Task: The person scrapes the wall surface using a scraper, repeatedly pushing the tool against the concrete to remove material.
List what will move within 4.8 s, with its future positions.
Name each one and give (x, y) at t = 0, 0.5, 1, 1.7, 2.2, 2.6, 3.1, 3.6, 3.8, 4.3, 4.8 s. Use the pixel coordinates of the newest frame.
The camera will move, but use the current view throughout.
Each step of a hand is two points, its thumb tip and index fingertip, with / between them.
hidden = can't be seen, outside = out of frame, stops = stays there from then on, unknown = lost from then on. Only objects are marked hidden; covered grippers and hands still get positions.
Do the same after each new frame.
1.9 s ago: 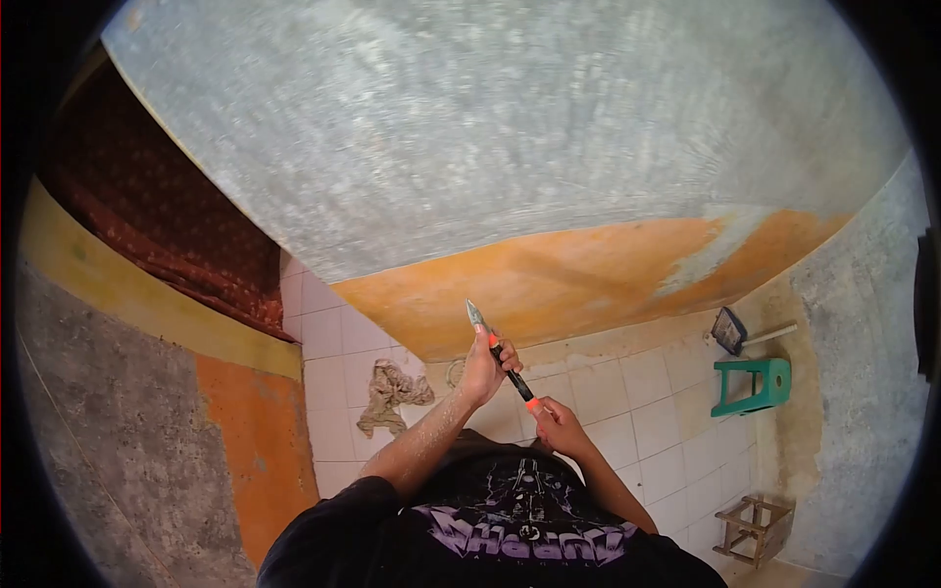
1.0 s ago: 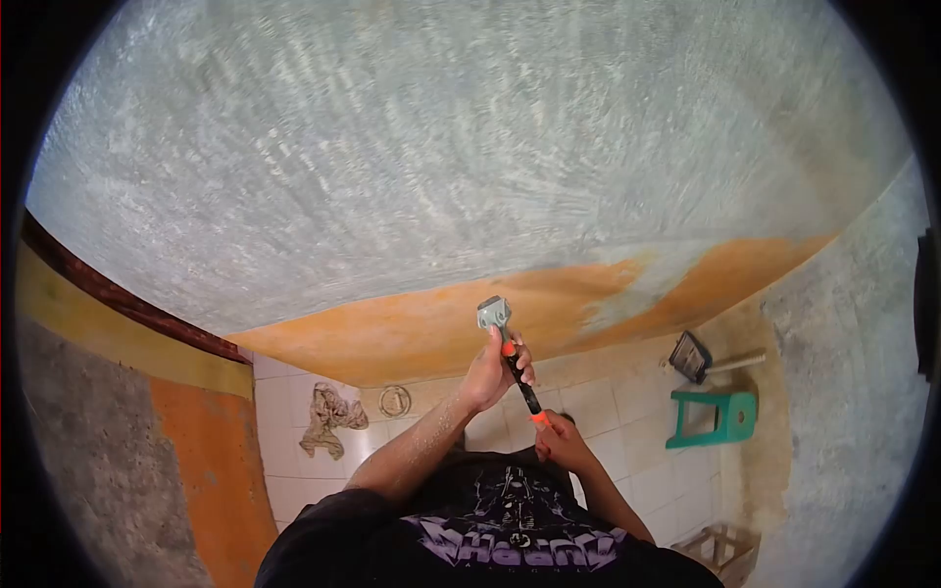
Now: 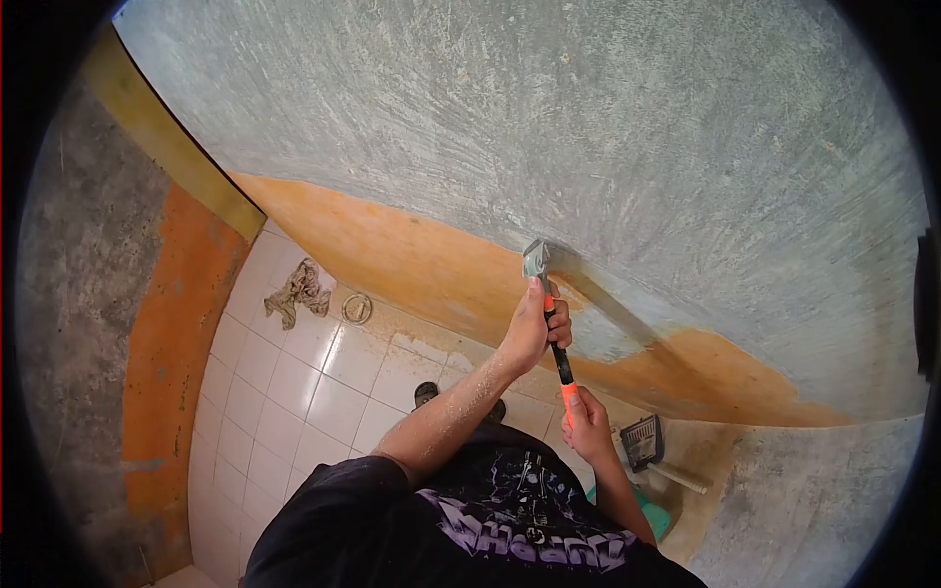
scraper with black and orange handle: (557, 344) (545, 335) (555, 342) (547, 340) (543, 336) (532, 332) (513, 327) (496, 324) (494, 323) (501, 327) (477, 316)
left hand: (530, 276)/(558, 297) (511, 267)/(542, 285) (520, 271)/(552, 290) (515, 270)/(547, 290) (509, 266)/(541, 286) (502, 263)/(532, 282) (483, 257)/(511, 278) (470, 251)/(498, 274) (467, 249)/(495, 273) (474, 252)/(500, 276) (449, 243)/(477, 264)
right hand: (572, 394)/(559, 400) (561, 385)/(555, 391) (576, 396)/(571, 401) (566, 394)/(561, 401) (561, 391)/(556, 397) (550, 387)/(545, 396) (530, 382)/(525, 394) (508, 381)/(506, 389) (508, 380)/(505, 389) (516, 384)/(509, 392) (497, 371)/(494, 380)

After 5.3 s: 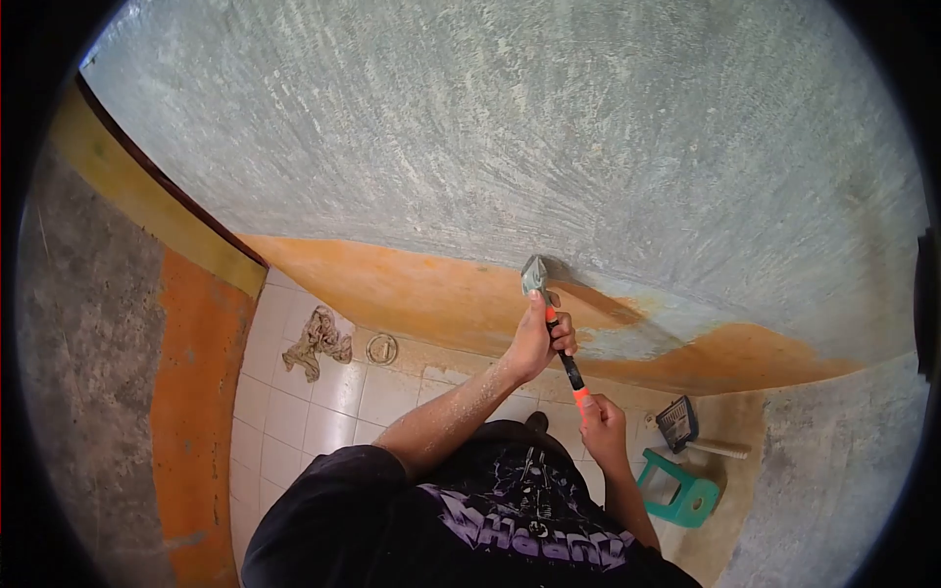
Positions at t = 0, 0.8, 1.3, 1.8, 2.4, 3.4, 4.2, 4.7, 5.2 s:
left hand: (529, 289)/(556, 306) (521, 286)/(548, 302) (525, 287)/(554, 305) (519, 286)/(548, 302) (520, 285)/(550, 302) (518, 285)/(550, 300) (513, 288)/(546, 303) stops

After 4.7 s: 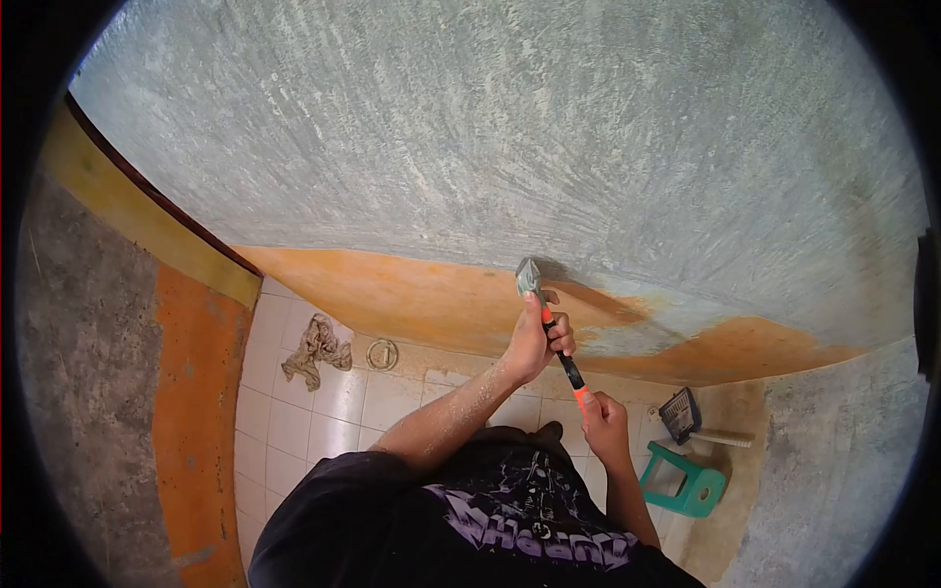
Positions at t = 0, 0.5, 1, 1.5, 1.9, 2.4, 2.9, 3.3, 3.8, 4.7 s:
scraper with black and orange handle: (563, 353) (565, 352) (551, 350) (545, 349) (514, 341) (505, 342) (494, 338) (484, 339) (516, 351) (523, 345)
left hand: (526, 290)/(558, 302) (520, 291)/(554, 301) (509, 288)/(545, 300) (498, 287)/(536, 296) (466, 281)/(504, 288) (457, 281)/(494, 288) (446, 278)/(484, 287) (438, 279)/(474, 287) (472, 288)/(505, 299) (485, 282)/(509, 298)
right hand: (586, 394)/(582, 411) (588, 395)/(586, 412) (579, 393)/(574, 409) (571, 391)/(570, 407) (547, 384)/(552, 404) (536, 385)/(539, 401) (524, 381)/(528, 398) (510, 381)/(516, 397) (542, 402)/(535, 403) (550, 388)/(542, 393)

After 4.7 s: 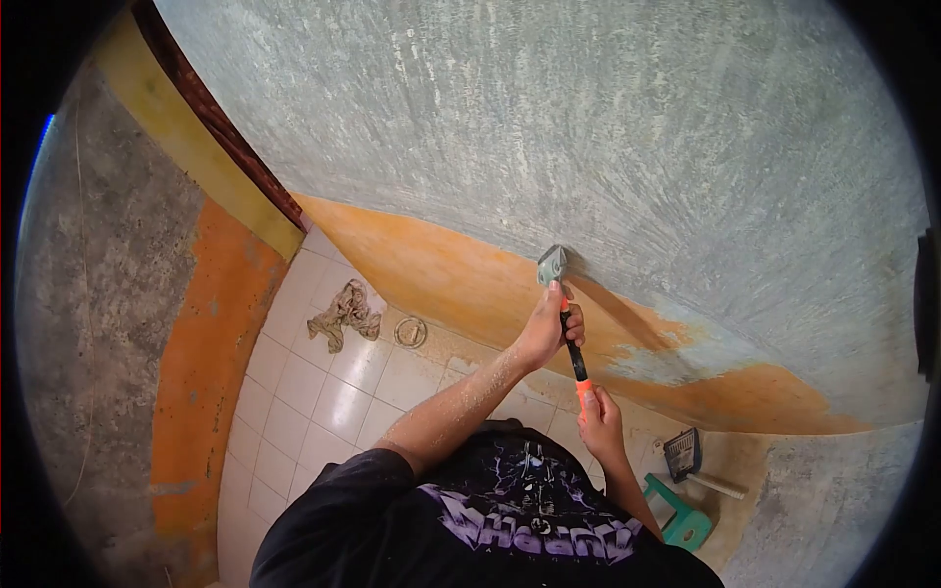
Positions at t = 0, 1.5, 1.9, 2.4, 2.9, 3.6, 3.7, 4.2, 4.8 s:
scraper with black and orange handle: (572, 345) (568, 342) (567, 343) (544, 331) (531, 326) (504, 315) (493, 311) (483, 311) (452, 296)
left hand: (551, 278)/(570, 298) (540, 280)/(563, 298) (542, 278)/(566, 296) (517, 268)/(542, 285) (498, 259)/(525, 276) (475, 252)/(502, 268) (467, 247)/(493, 264) (458, 246)/(484, 264) (427, 233)/(453, 250)
right hand: (586, 392)/(576, 396) (581, 391)/(578, 395) (581, 389)/(578, 394) (561, 380)/(562, 385) (547, 372)/(549, 378) (521, 364)/(527, 369) (511, 360)/(515, 367) (496, 361)/(501, 367) (469, 345)/(476, 353)

